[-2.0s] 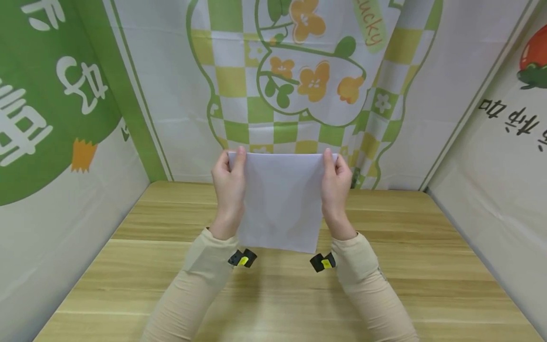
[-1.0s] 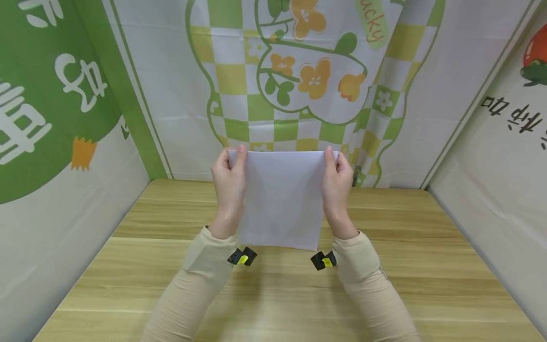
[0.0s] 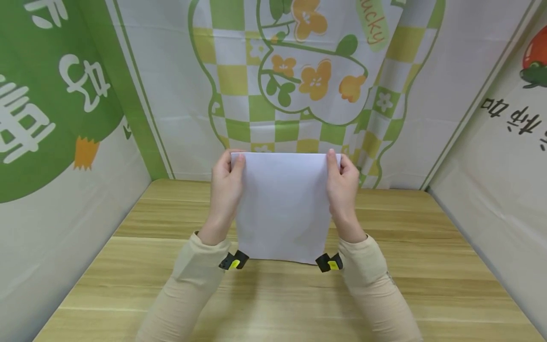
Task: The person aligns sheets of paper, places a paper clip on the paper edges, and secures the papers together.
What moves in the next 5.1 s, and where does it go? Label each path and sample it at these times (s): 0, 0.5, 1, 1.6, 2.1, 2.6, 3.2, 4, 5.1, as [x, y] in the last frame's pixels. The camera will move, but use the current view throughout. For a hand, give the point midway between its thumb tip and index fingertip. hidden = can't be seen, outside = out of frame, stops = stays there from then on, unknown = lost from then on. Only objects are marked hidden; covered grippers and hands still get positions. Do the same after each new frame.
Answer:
right hand: [324, 161] [324, 161] [325, 161] [330, 160] [335, 160] [338, 168] [339, 177] [337, 187] [334, 198]

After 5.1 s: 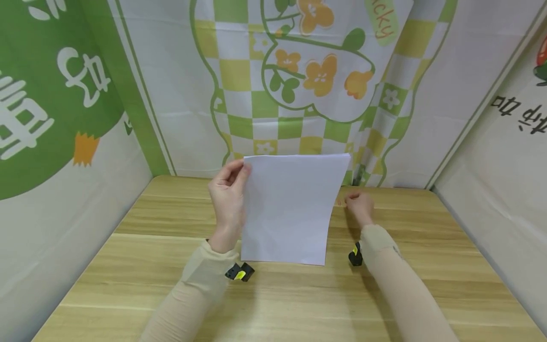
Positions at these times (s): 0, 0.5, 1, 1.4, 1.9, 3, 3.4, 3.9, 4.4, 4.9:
right hand: [338, 197] [336, 200] [333, 199] [331, 199] [330, 200] [332, 204] [335, 205] [332, 204] [336, 202] [340, 179]

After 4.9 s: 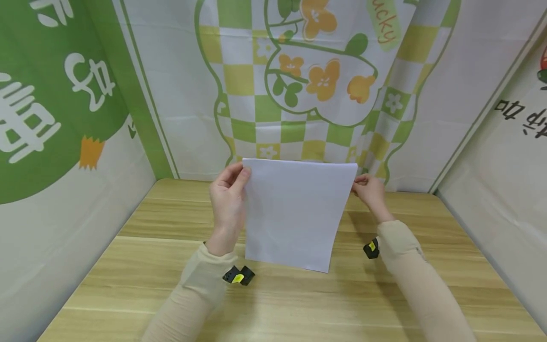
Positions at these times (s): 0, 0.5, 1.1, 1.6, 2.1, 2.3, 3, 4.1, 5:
small pink paper clip: hidden hidden hidden [362, 171] [367, 168] [368, 167] [376, 165] [361, 158] [343, 153]
right hand: [343, 183] [345, 171] [349, 167] [353, 164] [359, 160] [361, 158] [366, 156] [353, 150] [334, 144]

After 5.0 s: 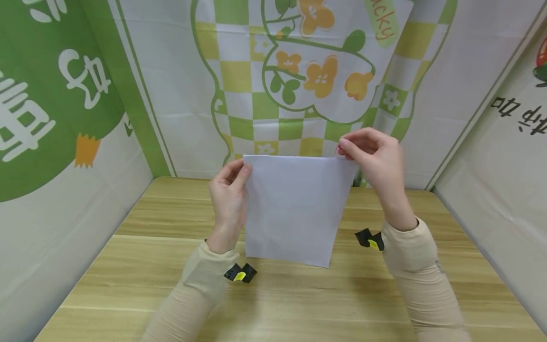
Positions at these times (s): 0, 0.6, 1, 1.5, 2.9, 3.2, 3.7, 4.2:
small pink paper clip: [340, 151] [321, 149] [312, 148] [297, 147] [279, 148] [275, 148] [270, 150] [268, 151]
right hand: [332, 142] [314, 142] [304, 141] [291, 141] [270, 143] [267, 143] [262, 144] [260, 145]

